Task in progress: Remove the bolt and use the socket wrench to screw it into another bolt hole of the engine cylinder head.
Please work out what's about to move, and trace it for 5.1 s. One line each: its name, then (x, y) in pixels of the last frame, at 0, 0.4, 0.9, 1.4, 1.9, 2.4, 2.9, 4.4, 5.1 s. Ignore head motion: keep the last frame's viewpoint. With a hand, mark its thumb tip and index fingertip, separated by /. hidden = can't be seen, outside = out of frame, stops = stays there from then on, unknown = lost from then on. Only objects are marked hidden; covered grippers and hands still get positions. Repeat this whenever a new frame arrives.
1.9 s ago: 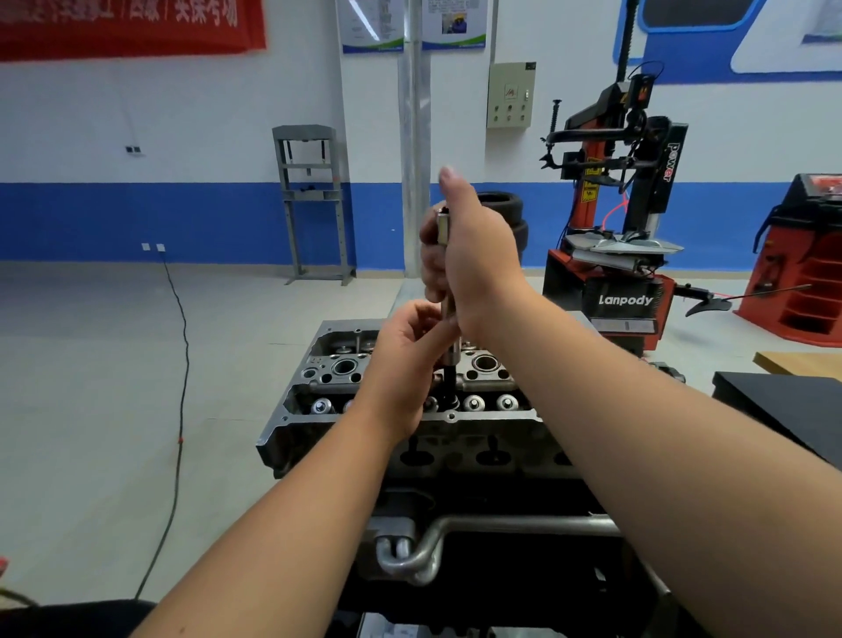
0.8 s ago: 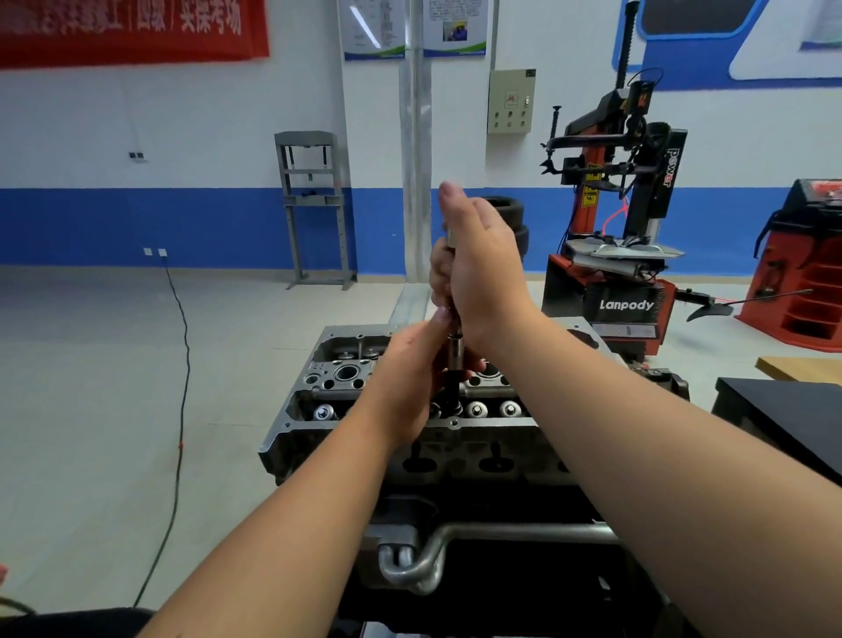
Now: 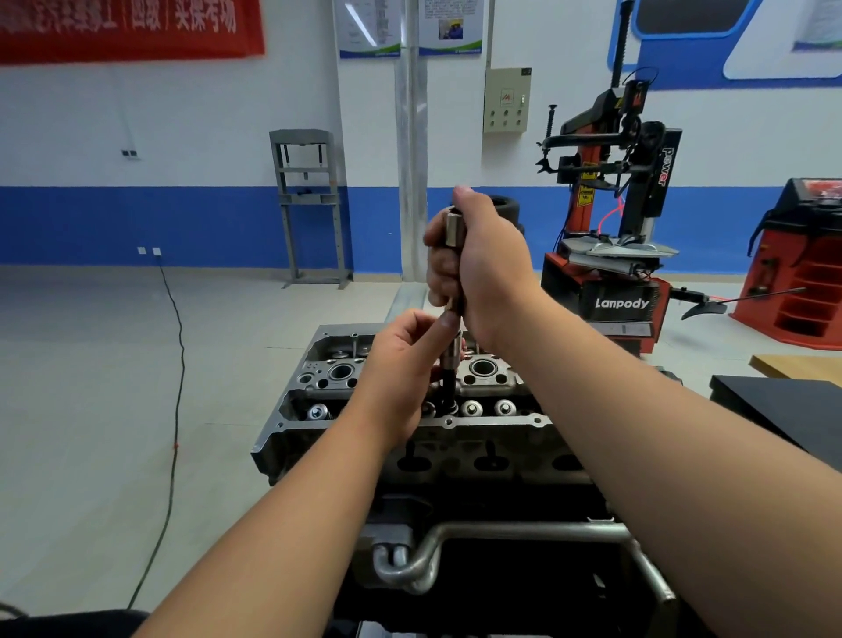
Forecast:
left hand: (457, 313)/(457, 335) (461, 313)/(463, 342) (454, 300)/(464, 334) (455, 304)/(466, 339) (458, 306)/(477, 338) (451, 309)/(474, 337) (456, 309)/(470, 339) (449, 309)/(477, 329) (438, 300)/(472, 331)
right hand: (450, 191)/(429, 242) (449, 188)/(437, 217) (453, 184)/(437, 223) (446, 188)/(435, 228) (447, 185)/(440, 233) (464, 177)/(429, 253) (425, 184)/(413, 243) (396, 199)/(418, 237) (422, 201)/(427, 226)

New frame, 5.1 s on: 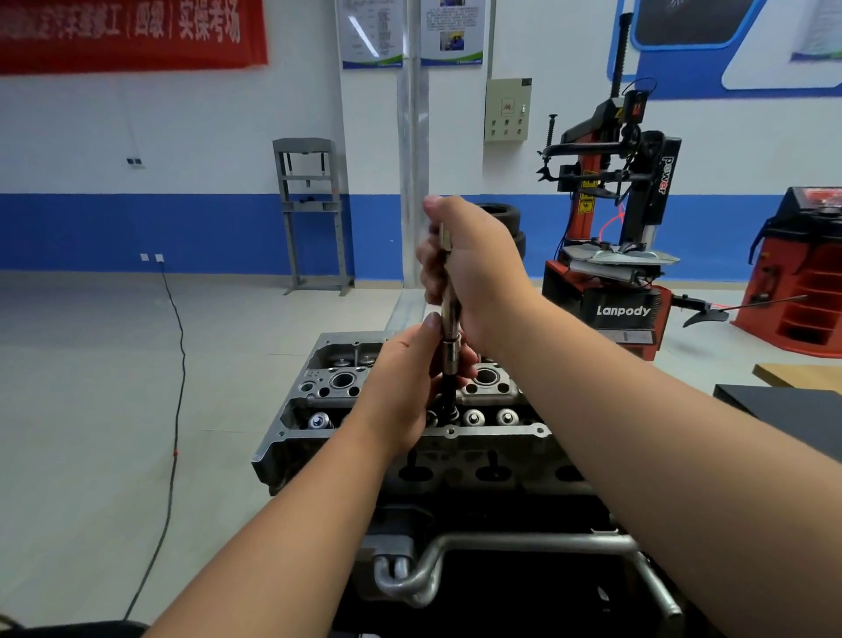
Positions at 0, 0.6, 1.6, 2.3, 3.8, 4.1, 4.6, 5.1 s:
left hand: (441, 309)/(474, 341) (449, 309)/(478, 339) (455, 314)/(469, 337) (452, 321)/(475, 348) (449, 307)/(479, 346) (458, 312)/(469, 344) (455, 312)/(474, 341) (448, 316)/(473, 343)
right hand: (424, 211)/(429, 236) (426, 208)/(446, 248) (435, 197)/(434, 243) (419, 210)/(438, 249) (426, 209)/(440, 242) (431, 211)/(446, 248) (420, 200)/(440, 252) (424, 201)/(454, 240)

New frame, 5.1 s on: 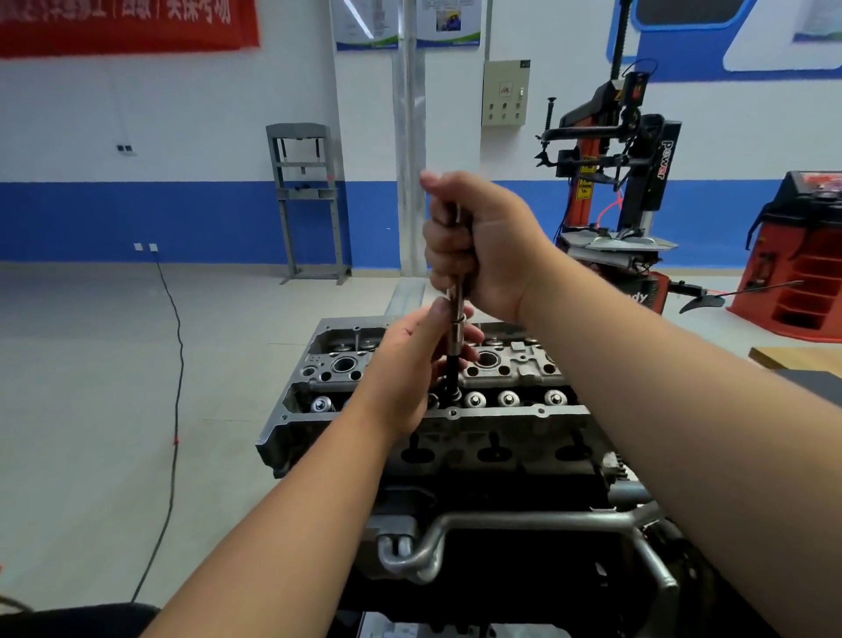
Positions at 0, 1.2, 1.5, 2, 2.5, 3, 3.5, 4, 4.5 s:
left hand: (449, 299)/(474, 326) (466, 308)/(466, 326) (453, 293)/(478, 330) (453, 297)/(479, 335) (457, 295)/(478, 331) (457, 292)/(479, 330) (459, 298)/(470, 328) (448, 294)/(480, 329) (453, 299)/(480, 332)
right hand: (426, 180)/(456, 220) (435, 187)/(428, 226) (429, 191)/(438, 227) (428, 185)/(436, 226) (430, 187)/(430, 215) (427, 184)/(431, 213) (445, 170)/(432, 216) (462, 165)/(421, 219) (449, 162)/(441, 209)

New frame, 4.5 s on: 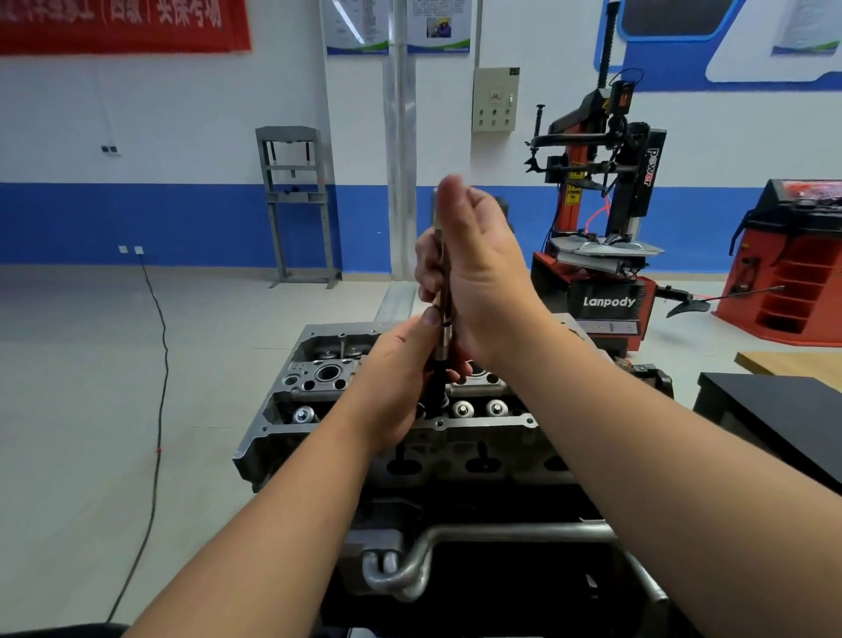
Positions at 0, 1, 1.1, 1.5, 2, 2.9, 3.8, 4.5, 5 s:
left hand: (439, 305)/(468, 339) (437, 297)/(472, 331) (454, 305)/(461, 329) (440, 310)/(465, 338) (438, 309)/(468, 338) (450, 311)/(448, 330) (464, 319)/(441, 335) (455, 312)/(456, 331) (440, 300)/(453, 323)
right hand: (432, 165)/(426, 213) (437, 181)/(417, 217) (428, 190)/(427, 223) (468, 175)/(426, 218) (454, 171)/(404, 229) (440, 163)/(413, 218) (417, 186)/(414, 215) (396, 174)/(416, 225) (410, 167)/(429, 214)

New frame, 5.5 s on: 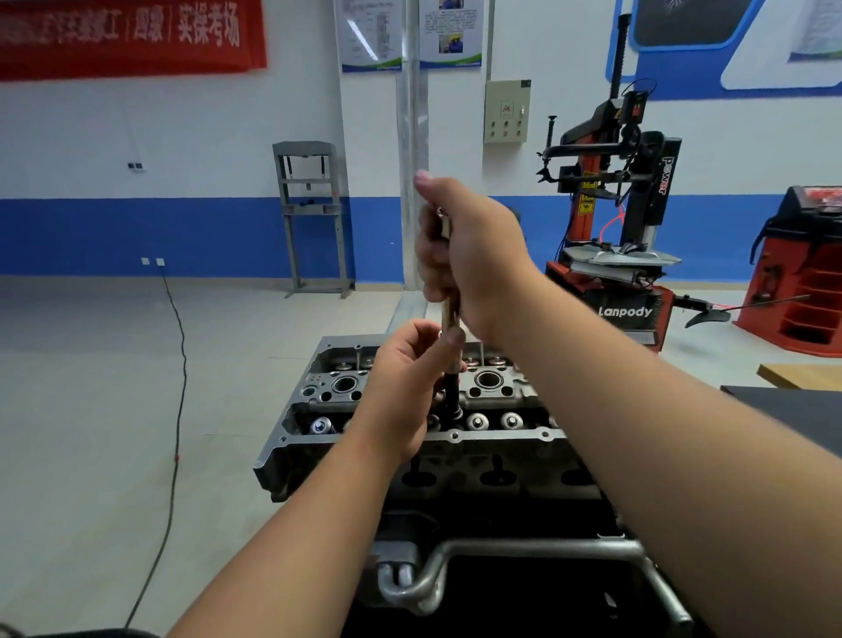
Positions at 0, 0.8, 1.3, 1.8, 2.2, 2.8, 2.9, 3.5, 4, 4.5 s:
left hand: (467, 328)/(462, 339) (462, 318)/(479, 348) (453, 323)/(480, 346) (451, 326)/(480, 346) (457, 327)/(475, 345) (461, 329)/(483, 351) (464, 326)/(474, 347) (468, 324)/(466, 346) (461, 322)/(475, 347) (442, 322)/(479, 346)
right hand: (417, 194)/(436, 234) (438, 197)/(440, 230) (428, 198)/(448, 241) (430, 202)/(444, 242) (434, 202)/(439, 240) (436, 180)/(444, 232) (435, 185)/(429, 224) (424, 202)/(430, 225) (428, 199)/(432, 229) (418, 200)/(422, 229)

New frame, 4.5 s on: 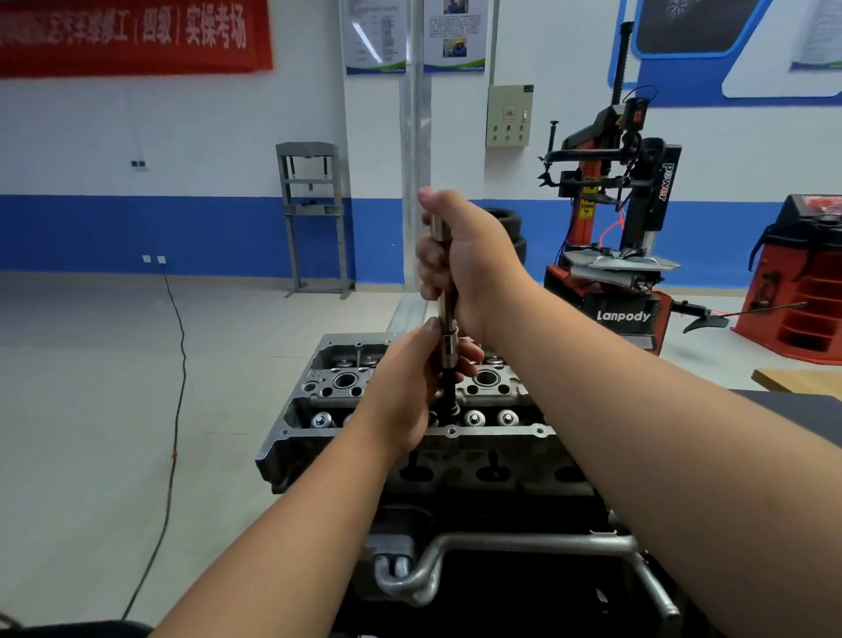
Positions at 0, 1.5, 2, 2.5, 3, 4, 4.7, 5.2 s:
left hand: (441, 320)/(477, 344) (460, 328)/(473, 325) (462, 335)/(468, 324) (449, 326)/(475, 324) (457, 334)/(460, 328) (474, 337)/(450, 341) (469, 328)/(454, 337) (463, 323)/(463, 338)
right hand: (419, 201)/(423, 229) (440, 304)/(447, 290) (432, 320)/(438, 311) (445, 312)/(436, 303) (435, 285)/(433, 293) (426, 183)/(414, 241) (447, 189)/(430, 222) (434, 201)/(431, 227)

